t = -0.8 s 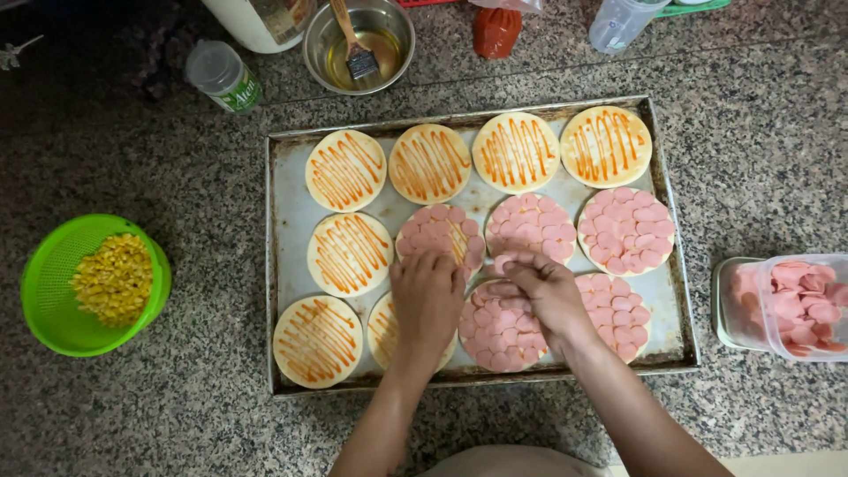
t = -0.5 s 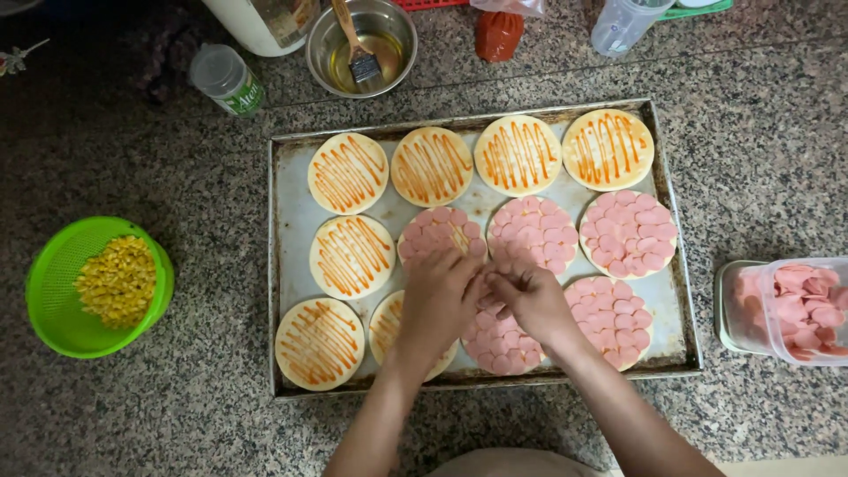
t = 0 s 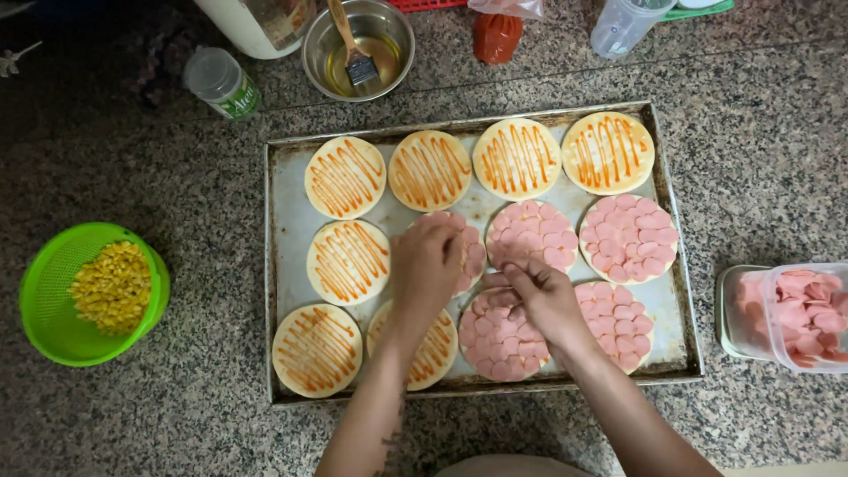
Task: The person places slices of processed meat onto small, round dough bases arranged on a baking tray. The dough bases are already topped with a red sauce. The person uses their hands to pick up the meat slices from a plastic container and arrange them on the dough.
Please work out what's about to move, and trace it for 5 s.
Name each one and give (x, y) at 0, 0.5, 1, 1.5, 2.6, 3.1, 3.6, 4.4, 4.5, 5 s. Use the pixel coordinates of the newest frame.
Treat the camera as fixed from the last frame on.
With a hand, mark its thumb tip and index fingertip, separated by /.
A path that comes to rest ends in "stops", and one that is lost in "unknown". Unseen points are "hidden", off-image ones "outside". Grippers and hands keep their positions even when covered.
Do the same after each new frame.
handful of pink meat slices: hidden hidden hidden (804, 309) (744, 310) (563, 332) (517, 301) (527, 265) (526, 265) (520, 260)
left hand: (465, 237)/(459, 239) (454, 236)/(445, 240) (486, 242)/(474, 249) (689, 324)/(680, 322) (760, 349)/(754, 331) (569, 344)/(569, 324) (514, 319)/(511, 312) (465, 255)/(459, 259) (463, 256)/(457, 260) (504, 272)/(500, 264)
right hand: (505, 268)/(493, 264) (500, 268)/(490, 269) (579, 273)/(565, 272) (817, 305)/(806, 290) (757, 300)/(724, 286) (563, 310)/(548, 314) (518, 288)/(512, 288) (529, 265)/(530, 265) (529, 266)/(526, 267) (522, 258)/(520, 257)

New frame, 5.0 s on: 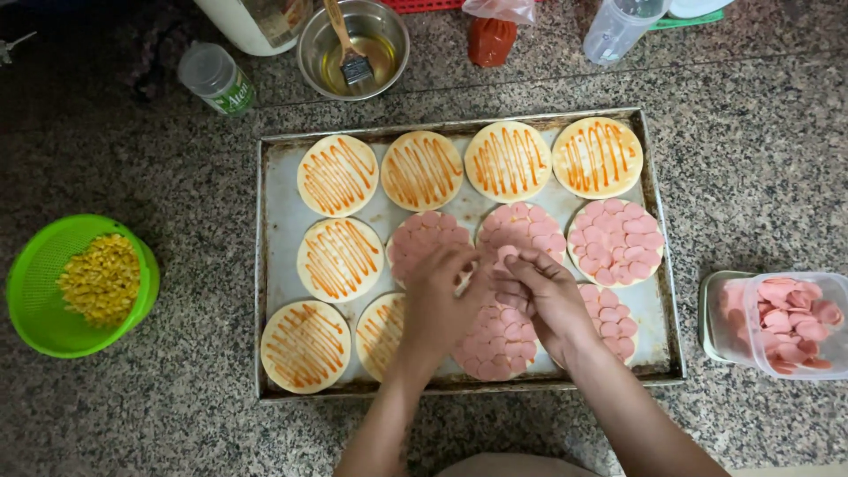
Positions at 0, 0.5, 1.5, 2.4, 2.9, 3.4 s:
handful of pink meat slices: (506, 258) (496, 270) (511, 271) (486, 328) (482, 346) (464, 300)
left hand: (488, 270)/(485, 262) (489, 283)/(484, 278) (452, 268)/(448, 267) (488, 323)/(490, 310) (429, 367)/(425, 368) (396, 310)/(395, 314)
right hand: (508, 256)/(506, 256) (501, 266)/(495, 270) (512, 266)/(507, 264) (487, 320)/(479, 302) (482, 349)/(471, 332) (461, 297)/(457, 296)

